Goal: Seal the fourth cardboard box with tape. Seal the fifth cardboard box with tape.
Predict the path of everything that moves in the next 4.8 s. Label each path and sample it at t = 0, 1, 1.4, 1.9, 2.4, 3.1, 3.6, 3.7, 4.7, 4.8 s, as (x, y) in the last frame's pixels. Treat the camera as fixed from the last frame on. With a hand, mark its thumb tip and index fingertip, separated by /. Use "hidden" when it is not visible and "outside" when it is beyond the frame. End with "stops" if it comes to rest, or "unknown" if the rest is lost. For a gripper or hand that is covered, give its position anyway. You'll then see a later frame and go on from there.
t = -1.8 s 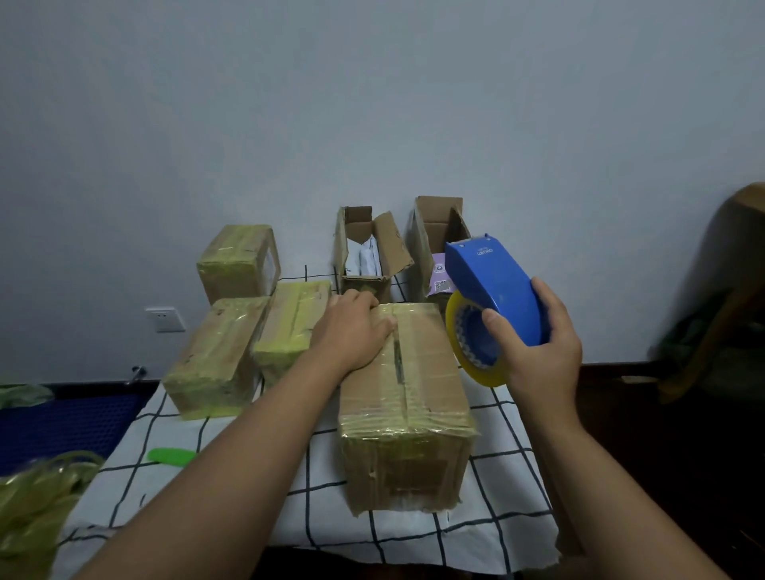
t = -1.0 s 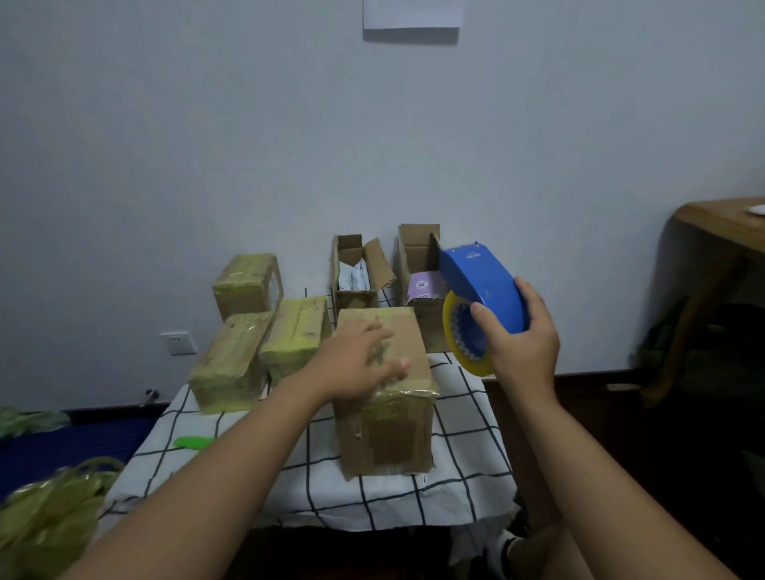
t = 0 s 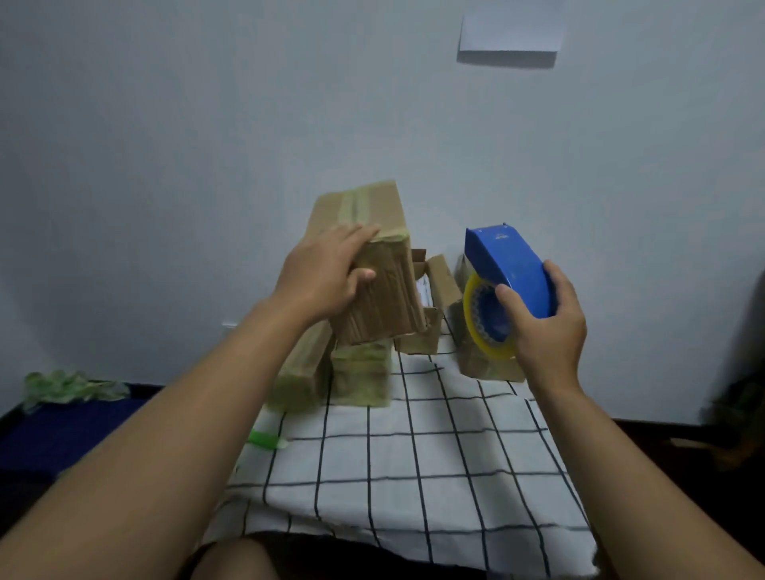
blue tape dispenser with yellow roll: (504, 287) (443, 227) (444, 241) (464, 247) (492, 264) (601, 368) (588, 373) (584, 375) (547, 392) (547, 396)
wide taped brown cardboard box: (368, 263) (361, 259) (363, 277) stops
narrow cardboard box with white label: (423, 306) (423, 306) (423, 306) (423, 306) (426, 310) (469, 439) (459, 434) (460, 432) (452, 427) (452, 427)
left hand: (370, 268)/(375, 222) (368, 266)/(375, 241) (366, 293)/(375, 270) (423, 313)/(433, 287) (431, 311)/(440, 308) (485, 467)/(481, 448) (457, 436)/(459, 376) (462, 438)/(464, 371) (480, 375)/(455, 360) (477, 368)/(465, 360)
right hand: (503, 286)/(545, 260) (442, 226)/(469, 207) (441, 239)/(469, 224) (462, 246)/(490, 229) (491, 263)/(522, 245) (604, 366)/(651, 337) (588, 372)/(631, 343) (587, 374)/(629, 346) (543, 394)/(578, 374) (543, 398)/(579, 377)

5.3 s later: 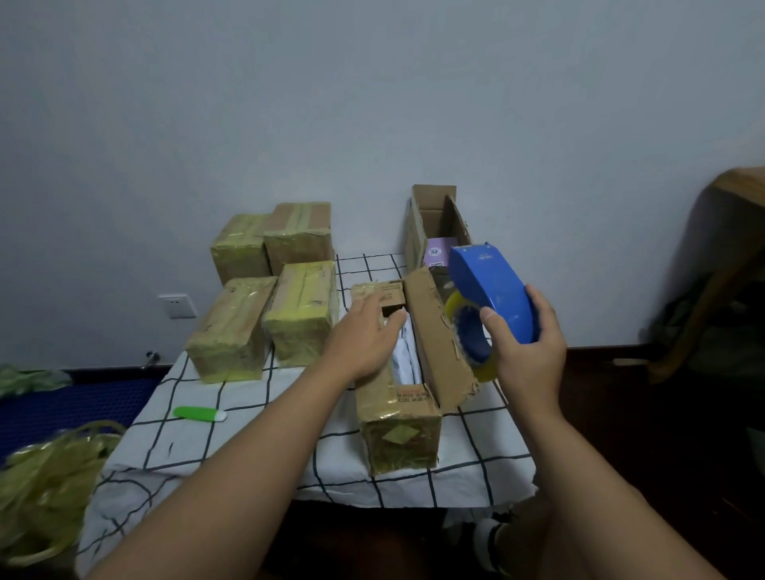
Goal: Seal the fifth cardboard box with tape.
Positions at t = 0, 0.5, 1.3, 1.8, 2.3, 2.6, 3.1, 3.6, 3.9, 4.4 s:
blue tape dispenser with yellow roll: (489, 307) (483, 297) (507, 279) (452, 276) (406, 295) (393, 312) (390, 314) (388, 322) (382, 330) (373, 338)
narrow cardboard box with white label: (398, 378) (397, 381) (386, 392) (383, 403) stops
left hand: (403, 308)/(384, 289) (434, 330)/(398, 305) (410, 402)/(414, 343) (376, 411)/(407, 366) (348, 351)/(373, 338) (322, 287)/(359, 325) (330, 306)/(329, 311) (263, 324)/(255, 331) (270, 345)/(262, 353) (270, 366)/(263, 372)
right hand: (486, 310)/(526, 283) (492, 293)/(530, 275) (513, 278)/(553, 251) (464, 276)/(494, 240) (420, 294)/(430, 253) (415, 314)/(412, 269) (413, 314)/(407, 270) (395, 313)/(376, 272) (384, 317)/(363, 282) (368, 320)/(348, 290)

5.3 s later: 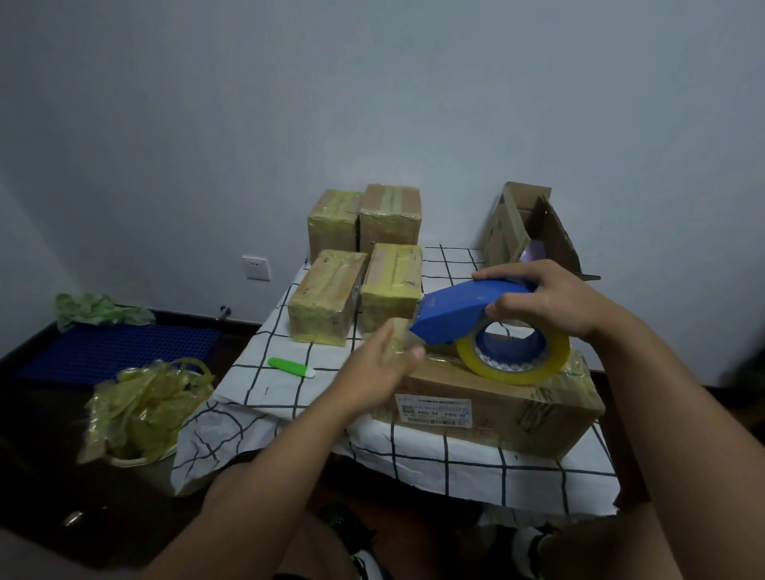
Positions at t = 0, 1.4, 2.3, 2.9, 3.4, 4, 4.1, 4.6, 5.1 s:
blue tape dispenser with yellow roll: (493, 325) (433, 308) (475, 312) (516, 314) (513, 317) (515, 313) (520, 312) (563, 322) (570, 327)
narrow cardboard box with white label: (488, 390) (435, 372) (446, 368) stops
left hand: (417, 344)/(391, 314) (397, 355)/(371, 297) (420, 366)/(392, 307) (425, 366)/(402, 315) (432, 379)/(402, 335) (469, 367)/(429, 306) (468, 368)/(430, 305) (464, 366)/(445, 313) (474, 379)/(457, 322)
right hand: (491, 305)/(468, 279) (427, 293)/(413, 266) (454, 297)/(442, 270) (494, 299)/(480, 271) (490, 300)/(476, 272) (499, 297)/(484, 270) (510, 295)/(493, 268) (548, 310)/(531, 281) (569, 307)/(541, 282)

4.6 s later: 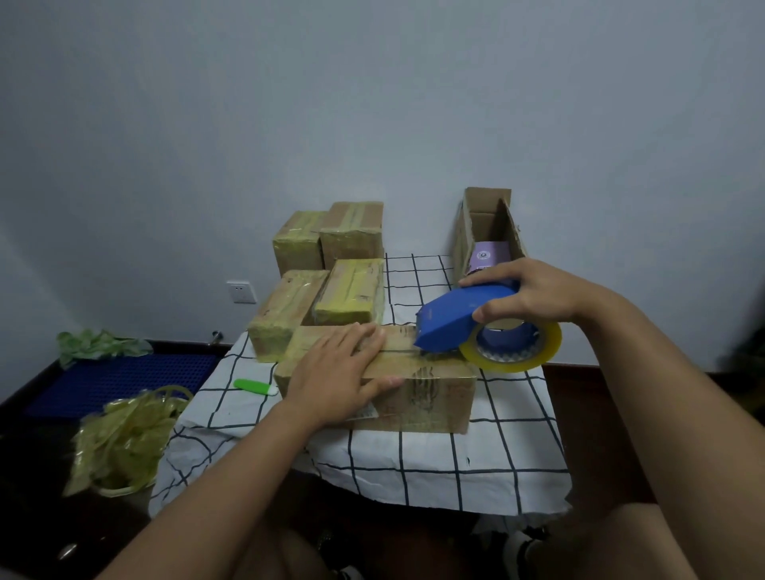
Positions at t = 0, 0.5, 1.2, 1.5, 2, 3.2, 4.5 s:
blue tape dispenser with yellow roll: (488, 324) (489, 329) (471, 333) (500, 340) (506, 355) (550, 373) (556, 382)
narrow cardboard box with white label: (377, 377) (374, 376) (356, 379) (358, 378) (360, 376) stops
left hand: (397, 375)/(385, 324) (405, 387)/(396, 331) (427, 394)/(391, 330) (422, 385)/(392, 332) (421, 384)/(402, 356) (468, 381)/(464, 336) (461, 403)/(469, 348)
right hand: (471, 313)/(457, 286) (481, 310)/(464, 287) (463, 314)/(447, 286) (497, 325)/(478, 297) (504, 346)/(491, 314) (559, 382)/(540, 333) (563, 387)/(540, 340)

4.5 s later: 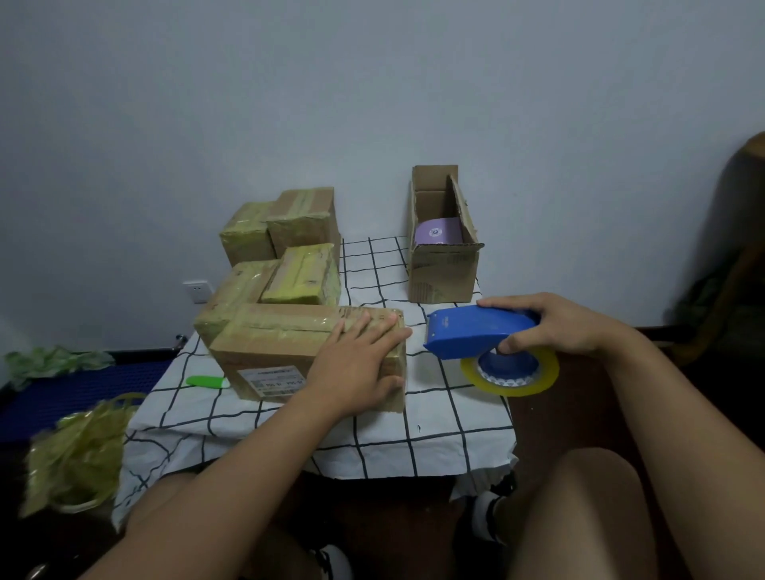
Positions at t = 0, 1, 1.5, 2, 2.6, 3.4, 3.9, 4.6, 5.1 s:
blue tape dispenser with yellow roll: (491, 343) (490, 325) (435, 320) (439, 327) (439, 328) (355, 274) (352, 263) (405, 264) (443, 274)
narrow cardboard box with white label: (310, 356) (311, 351) (310, 350) (308, 354) (304, 356) (307, 360) (316, 359) (337, 355) (369, 327)
left hand: (406, 373)/(411, 319) (409, 384)/(407, 346) (405, 387)/(396, 350) (412, 375)/(408, 339) (391, 368)/(369, 309) (309, 375)/(300, 327) (276, 375)/(257, 330) (297, 391)/(326, 351) (375, 355)/(372, 335)
right hand: (498, 347)/(475, 305) (472, 317)/(466, 283) (429, 319)/(454, 284) (436, 328)/(463, 294) (435, 328)/(461, 294) (347, 280)/(379, 230) (343, 268)/(381, 214) (399, 267)/(440, 214) (441, 281)/(471, 228)

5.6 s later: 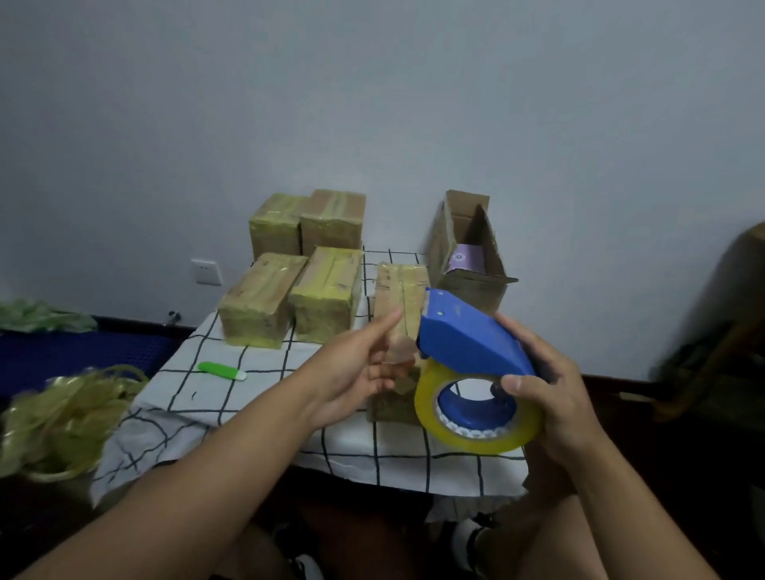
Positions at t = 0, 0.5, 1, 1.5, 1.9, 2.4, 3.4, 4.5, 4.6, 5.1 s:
blue tape dispenser with yellow roll: (475, 368) (471, 408) (509, 364) (507, 370) (502, 372) (498, 380) (496, 388) (486, 341) (476, 346) (472, 358)
left hand: (406, 316)/(420, 344) (392, 386)/(395, 392) (377, 346)/(371, 343) (377, 355)/(374, 363) (376, 355)/(373, 364) (407, 385)/(405, 349) (413, 404)/(414, 363) (443, 369)/(416, 372) (434, 367)/(414, 376) (434, 375)/(419, 379)
right hand: (507, 388)/(493, 322) (493, 432)/(473, 361) (528, 374)/(501, 313) (520, 375)/(497, 323) (510, 377)/(489, 326) (513, 385)/(491, 339) (512, 399)/(497, 350) (485, 338)/(504, 303) (473, 342)/(500, 312) (469, 363)/(503, 333)

